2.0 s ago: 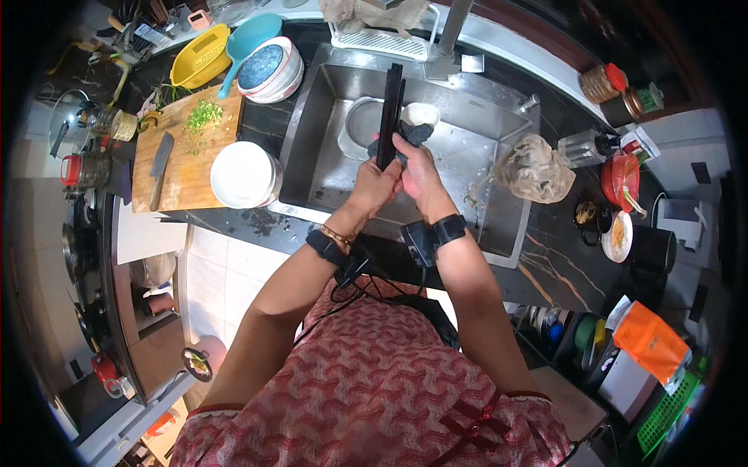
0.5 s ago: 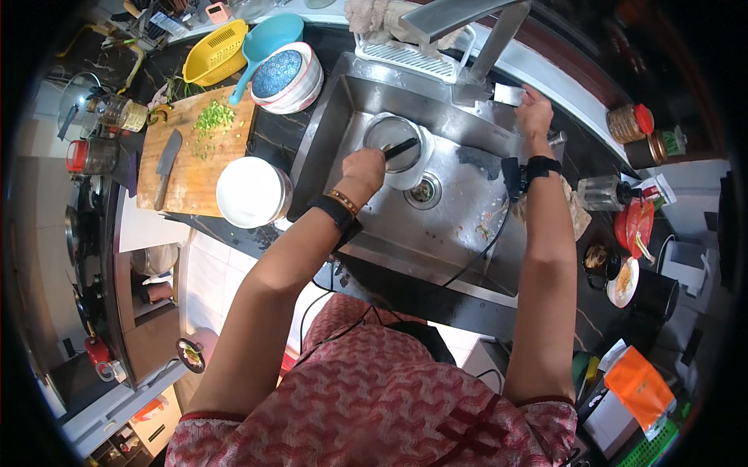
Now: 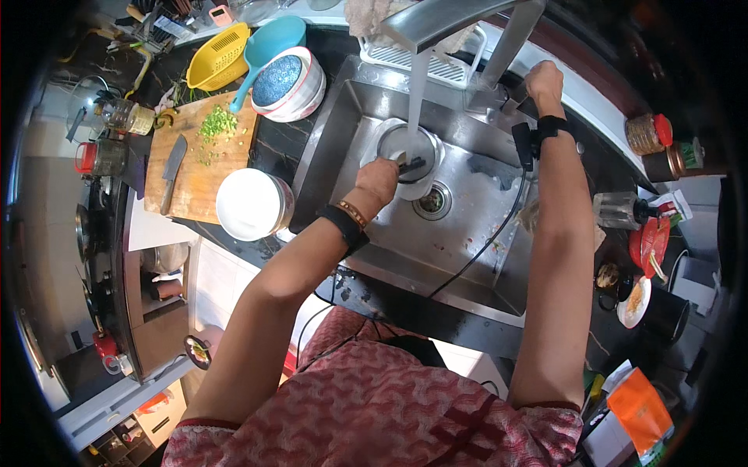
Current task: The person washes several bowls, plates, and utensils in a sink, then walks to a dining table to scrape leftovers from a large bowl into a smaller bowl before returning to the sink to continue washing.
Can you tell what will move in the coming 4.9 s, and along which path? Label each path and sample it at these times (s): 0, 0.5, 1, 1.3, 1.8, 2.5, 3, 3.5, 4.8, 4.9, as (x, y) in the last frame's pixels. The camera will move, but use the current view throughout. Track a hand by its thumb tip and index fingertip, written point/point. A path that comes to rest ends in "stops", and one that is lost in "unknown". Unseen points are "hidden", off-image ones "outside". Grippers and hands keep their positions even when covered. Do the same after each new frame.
bunch of black chopsticks: (407, 167) (406, 156) (406, 148) (392, 139) (423, 133) (405, 151) (399, 150) (410, 149) (404, 158) (400, 158)
metal faucet handle: (520, 93) (517, 95) (516, 90) (516, 90) (516, 90) (514, 75) (516, 92) stops
left hand: (386, 177)/(387, 178) (406, 165)/(402, 157) (417, 155)/(410, 146) (402, 125)/(413, 131) (424, 143)/(419, 128) (422, 149)/(416, 153) (415, 154)/(411, 152) (424, 152)/(412, 135) (417, 160)/(416, 159) (413, 161)/(413, 157)
right hand: (534, 75)/(535, 73) (532, 86)/(527, 84) (433, 143)/(431, 132) (415, 132)/(397, 128) (431, 135)/(413, 128) (505, 77)/(500, 67) (474, 126)/(477, 118) (445, 135)/(411, 131) (527, 73)/(523, 72) (534, 80)/(530, 78)

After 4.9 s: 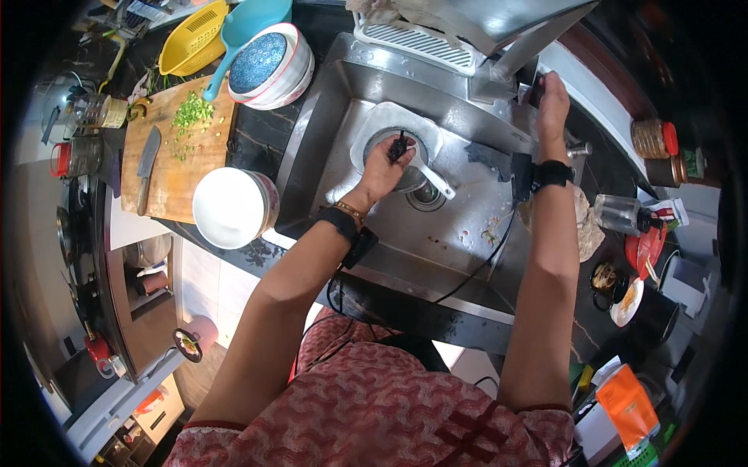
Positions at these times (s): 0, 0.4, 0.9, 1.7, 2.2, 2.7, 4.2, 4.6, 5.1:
bunch of black chopsticks: (399, 148) (408, 146) (404, 149) (402, 145) (402, 143) (400, 154) (412, 160) (409, 152) (413, 148)
left hand: (413, 152)/(413, 148) (420, 153)/(419, 147) (419, 152)/(419, 147) (411, 157)/(410, 129) (413, 153)/(407, 124) (412, 161)/(416, 153) stops
right hand: (548, 74)/(543, 71) (530, 68)/(536, 78) (529, 105)/(534, 99) (412, 153)/(408, 139) (406, 158)/(409, 139) (408, 160)/(411, 149) (404, 161)/(412, 154) (416, 146)/(424, 136) (609, 184)/(612, 166)

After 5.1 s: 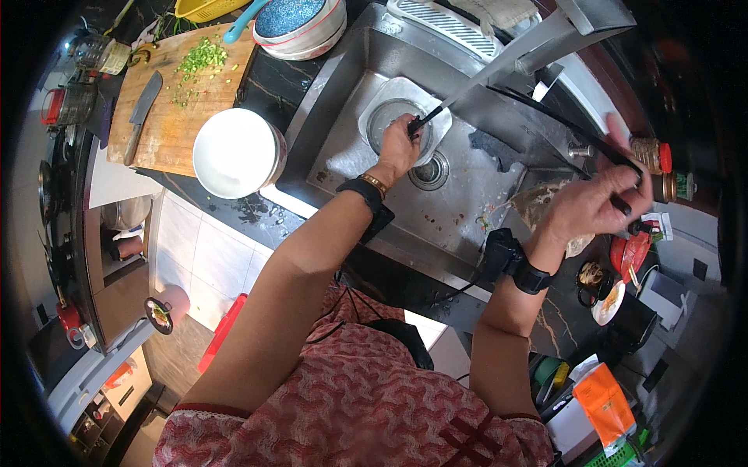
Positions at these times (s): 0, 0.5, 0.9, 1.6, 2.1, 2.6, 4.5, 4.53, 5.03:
bunch of black chopsticks: (420, 123) (412, 129) (396, 126) (380, 119) (392, 139) (392, 145) (434, 130) (435, 129) (422, 120)
white serving spoon: hidden hidden hidden hidden (407, 160) (416, 133) (443, 115) (444, 114) (434, 104)
left hand: (413, 133)/(417, 128) (410, 135)/(414, 130) (414, 137)/(407, 127) (406, 120)/(401, 118) (412, 144)/(410, 136) (413, 152)/(410, 144) (369, 130)/(373, 135) (339, 130)/(352, 143) (246, 177)/(261, 172)
right hand: (625, 164)/(626, 152) (517, 114)/(503, 118) (491, 135)/(491, 130) (419, 122)/(419, 124) (403, 127)/(395, 128) (419, 110)/(423, 108) (415, 115)/(415, 114) (414, 114)/(417, 114) (403, 114)/(408, 123)

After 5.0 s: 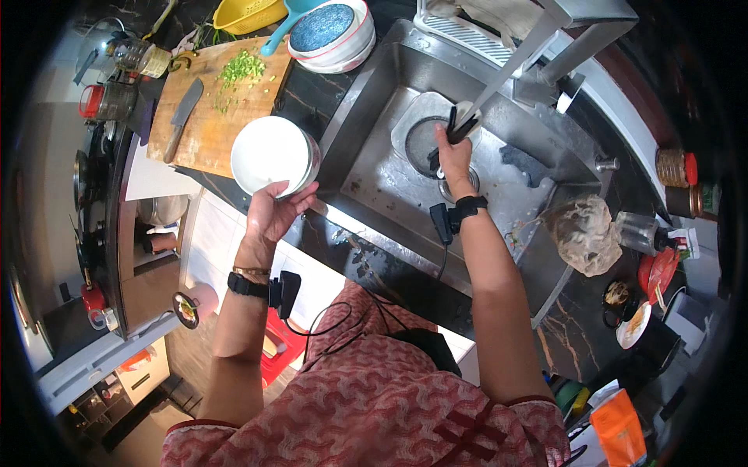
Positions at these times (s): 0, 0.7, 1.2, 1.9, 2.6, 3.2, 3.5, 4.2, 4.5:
bunch of black chopsticks: (453, 134) (485, 149) (524, 167) (471, 128) (452, 118) (445, 127) (434, 131) (394, 153) (358, 162)
white serving spoon: (465, 119) (498, 128) (542, 147) (480, 111) (464, 100) (462, 118) (452, 117) (407, 128) (336, 127)
stack of small white bowls: (273, 158) (381, 136) (440, 141) (451, 145) stops
left hand: (283, 180)/(298, 176) (377, 164)/(390, 158) (424, 158)/(425, 157) (453, 102)/(463, 104) (475, 143)/(449, 111) (467, 133)/(464, 132) (457, 132)/(456, 124) (416, 143)/(414, 136) (351, 136)/(364, 134)
right hand: (436, 128)/(441, 138) (468, 131)/(468, 146) (510, 142)/(508, 155) (447, 118)/(449, 110) (438, 130)/(437, 125) (487, 146)/(489, 125) (505, 154)/(510, 131) (552, 109)/(573, 84) (469, 142)/(467, 129)

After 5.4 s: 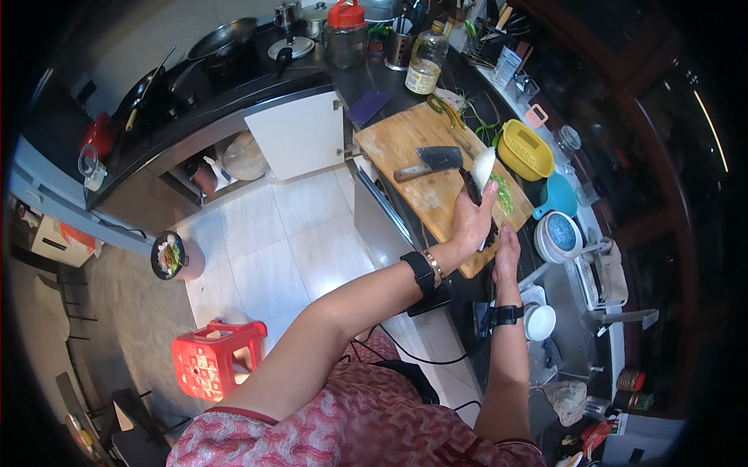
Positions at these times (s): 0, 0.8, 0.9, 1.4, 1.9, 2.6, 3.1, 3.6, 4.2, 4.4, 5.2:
bunch of black chopsticks: (479, 208) (487, 160) (478, 113) outside outside (405, 2) (404, 15) (408, 18) (436, 25) stops
white serving spoon: (483, 173) (503, 137) (485, 76) outside outside outside (403, 7) (409, 10) (430, 15) stops
left hand: (492, 184)/(488, 187) (515, 141)/(510, 146) (501, 82)/(497, 91) outside outside (419, 11)/(405, 0) (407, 26)/(390, 21) (407, 31)/(389, 23) outside (395, 6)/(394, 6) (506, 224)/(498, 228)
right hand: (504, 227)/(501, 223) (520, 227)/(524, 221) (527, 235)/(533, 230) (508, 242)/(514, 243) (500, 232)/(510, 231) (489, 225)/(496, 221) (483, 219)/(486, 215) (494, 240)/(495, 236) (523, 331)/(525, 336) (520, 323)/(523, 326) (567, 240)/(568, 237)

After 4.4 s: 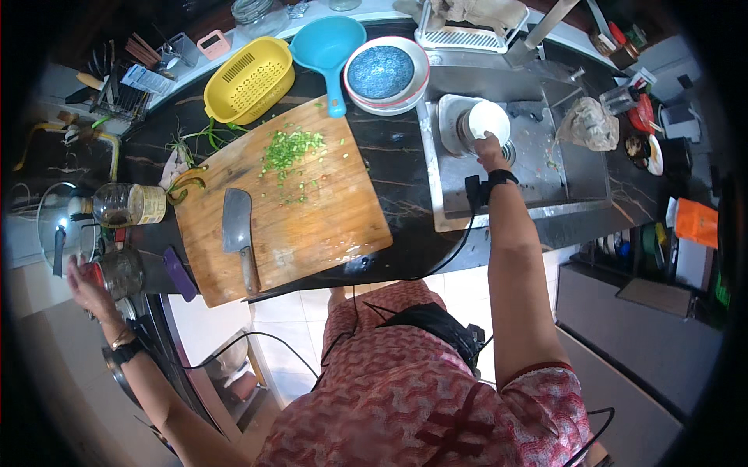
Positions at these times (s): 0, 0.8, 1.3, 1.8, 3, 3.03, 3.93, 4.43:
stack of small white bowls: (486, 124) (501, 129) stops
blue patterned bowl: (380, 72) (381, 75) (500, 97) (495, 117) (527, 92) (525, 92) (514, 108) (517, 117)
left hand: (72, 265)/(73, 256) (331, 190)/(335, 191) (370, 192)/(374, 192) (482, 194)/(479, 191) (507, 100)/(497, 93) (505, 100)/(497, 96) (489, 123)/(483, 118) (504, 129)/(488, 105)
right hand: (477, 139)/(483, 133) (400, 52)/(397, 47) (515, 99)/(507, 86) (496, 121)/(490, 104) (533, 96)/(531, 80) (534, 100)/(528, 84) (521, 94)/(518, 89) (505, 120)/(503, 119)

